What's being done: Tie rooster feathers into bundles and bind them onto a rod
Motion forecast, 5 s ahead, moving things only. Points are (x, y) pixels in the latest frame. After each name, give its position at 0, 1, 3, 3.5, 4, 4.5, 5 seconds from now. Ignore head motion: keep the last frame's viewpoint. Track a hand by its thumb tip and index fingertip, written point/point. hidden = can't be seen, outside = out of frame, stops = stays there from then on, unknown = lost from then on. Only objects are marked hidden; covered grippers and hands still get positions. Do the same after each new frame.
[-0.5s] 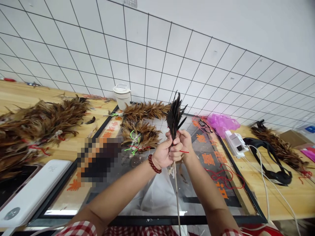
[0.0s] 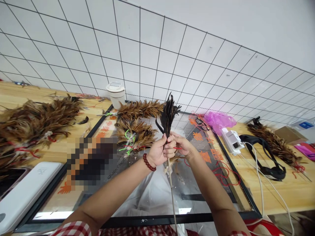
rod with black feather bundle: (167, 128) (170, 130) (169, 141) (166, 130) (169, 132) (169, 130) (172, 130)
short red string: (172, 146) (176, 139) (144, 130) (180, 141) (177, 134) (160, 136) (170, 139)
left hand: (169, 133)/(168, 142) (174, 136)/(175, 141) (173, 139)/(175, 143) (172, 135)/(171, 141) (178, 140)/(172, 144) (175, 138)/(173, 145) (176, 140)/(176, 146)
right hand: (172, 135)/(168, 135) (178, 138)/(178, 141) (151, 122)/(152, 123) (193, 133)/(195, 136) (180, 130)/(181, 131) (178, 124)/(175, 124) unknown

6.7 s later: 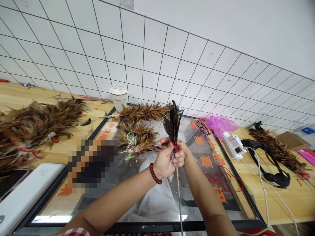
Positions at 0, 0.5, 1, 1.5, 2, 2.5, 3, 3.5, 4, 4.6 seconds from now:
rod with black feather bundle: (174, 134) (171, 131) (167, 131) (168, 131) (168, 132) (168, 130) (171, 130) (171, 131) (168, 131) (172, 133)
short red string: (174, 146) (170, 143) (175, 140) (171, 142) (173, 142) (171, 141) (173, 140) (173, 140) (170, 139) (174, 144)
left hand: (176, 143)/(182, 148) (172, 139)/(176, 149) (173, 136)/(173, 140) (170, 139)/(173, 141) (171, 140)/(172, 142) (173, 138)/(165, 140) (174, 140)/(169, 139) (176, 143)/(176, 145) (171, 145)/(170, 144) (176, 145)/(174, 147)

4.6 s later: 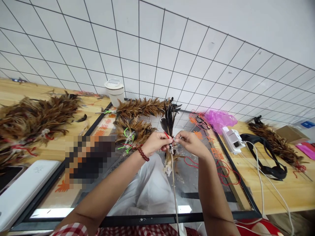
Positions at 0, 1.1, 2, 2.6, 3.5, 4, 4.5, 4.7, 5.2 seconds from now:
rod with black feather bundle: (170, 128) (169, 125) (158, 117) (158, 123) (151, 121) (155, 126) (145, 119) (149, 119) (159, 119)
short red string: (172, 139) (170, 136) (159, 125) (158, 132) (158, 134) (158, 135) (150, 125) (154, 125) (163, 127)
small brown feather tuft: hidden hidden (169, 152) (169, 152) (169, 152) (169, 152) (169, 152) (170, 153) (181, 140)
left hand: (174, 140)/(172, 142) (167, 139)/(170, 138) (159, 124)/(160, 126) (158, 123)/(162, 127) (157, 120)/(155, 125) (149, 118)/(158, 122) (148, 123)/(148, 125) (152, 123)/(152, 125) (162, 125)/(161, 127)
right hand: (176, 140)/(176, 142) (175, 135)/(173, 137) (167, 156)/(165, 155) (161, 162)/(165, 162) (161, 170)/(165, 166) (159, 167)/(158, 165) (175, 160)/(177, 165) (165, 162)/(172, 167) (180, 143)/(183, 146)

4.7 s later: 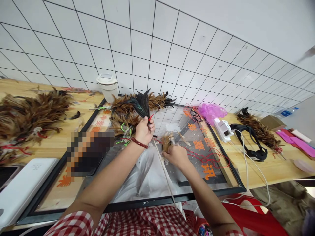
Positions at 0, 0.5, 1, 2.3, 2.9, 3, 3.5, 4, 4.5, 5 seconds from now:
rod with black feather bundle: (146, 113) (155, 113) (153, 113) (168, 115) (162, 115) (156, 110) (145, 100) (181, 105) (185, 119) (174, 114)
short red string: (150, 119) (159, 120) (158, 119) hidden (166, 119) (161, 115) (149, 101) (181, 115) (183, 128) (176, 122)
small brown feather tuft: (167, 142) (177, 127) (174, 129) (170, 120) (165, 117) (158, 111) (146, 98) (189, 110) (190, 124) (180, 118)
long red string: (207, 158) (207, 158) (207, 158) (207, 158) (207, 158) (207, 158) (205, 158) (214, 153) (206, 152) (210, 152)
left hand: (148, 117)/(149, 119) (159, 118)/(158, 120) (160, 119)/(158, 120) (172, 129)/(172, 130) (167, 124)/(166, 126) (162, 120)/(161, 122) (148, 106)/(152, 105) (179, 119)/(178, 120) (179, 131)/(178, 134) (174, 126)/(172, 127)
right hand: (163, 153)/(169, 157) (176, 134)/(179, 136) (171, 133)/(174, 137) (166, 123)/(163, 126) (179, 133)/(178, 131) (191, 142)/(190, 142) (208, 156)/(204, 158) (199, 135)/(197, 135) (184, 136)/(182, 136) (189, 131)/(188, 134)

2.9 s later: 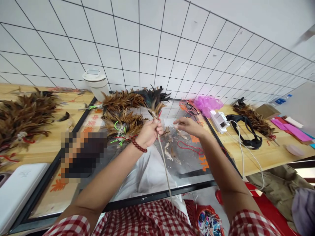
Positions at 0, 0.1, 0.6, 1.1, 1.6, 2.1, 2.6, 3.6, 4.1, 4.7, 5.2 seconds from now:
rod with black feather bundle: (155, 110) (149, 106) (135, 95) (174, 99) (179, 113) (168, 108) (176, 114) (185, 103) (160, 96) (188, 137) (155, 100)
short red string: (159, 114) (154, 110) (140, 96) (174, 109) (178, 123) (170, 117) hidden hidden hidden hidden (146, 116)
small brown feather tuft: (156, 111) (148, 106) (133, 92) (175, 102) (179, 117) (169, 112) (176, 118) (185, 107) (161, 100) (193, 141) (149, 105)
long red string: (193, 148) (193, 148) (199, 150) (201, 145) (192, 145) (196, 145) (198, 141) (201, 136) (179, 125) (183, 136) (187, 126)
left hand: (161, 119)/(160, 121) (155, 115)/(154, 117) (139, 101)/(143, 100) (172, 113)/(172, 115) (174, 126)/(172, 129) (168, 120)/(167, 122) (170, 123)/(168, 127) (177, 117)/(173, 120) (156, 109)/(154, 111) (175, 143)/(179, 137) (142, 117)/(138, 118)
right hand: (174, 128)/(173, 126) (188, 135)/(186, 136) (204, 148)/(200, 150) (195, 128)/(193, 129) (179, 130)/(177, 131) (184, 125)/(184, 128) (187, 118)/(183, 120) (189, 124)/(184, 118) (180, 138)/(174, 138) (171, 126)/(172, 131) (203, 133)/(206, 136)

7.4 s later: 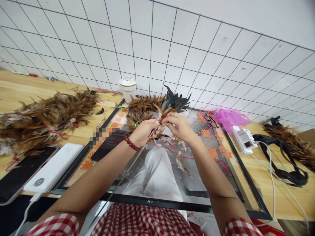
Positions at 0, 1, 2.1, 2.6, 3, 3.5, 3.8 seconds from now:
rod with black feather bundle: (168, 108) (170, 105) (182, 133) (164, 97) (166, 105) (172, 110) (175, 111)
small brown feather tuft: (162, 110) (164, 108) (177, 135) (158, 100) (160, 108) (167, 112) (169, 112)
long red string: (170, 146) (173, 146) (204, 153) (173, 142) (177, 144) (179, 143) (179, 146)
small brown feather tuft: (165, 116) (170, 111) (182, 140) (167, 105) (166, 110) (171, 114) (172, 115)
small brown and dark feather sprig: hidden hidden hidden (179, 133) (176, 133) (176, 131) (170, 123)
left hand: (163, 122)/(161, 127) (163, 119)/(159, 125) (165, 138)/(166, 140) (157, 111)/(158, 113) (161, 118)/(161, 121) (167, 122)/(166, 126) (168, 123)/(169, 126)
right hand: (164, 122)/(162, 125) (169, 128)/(165, 131) (186, 136)/(185, 136) (184, 157)/(183, 162) (176, 134)/(174, 134) (177, 127)/(173, 130) (175, 121)/(169, 124)

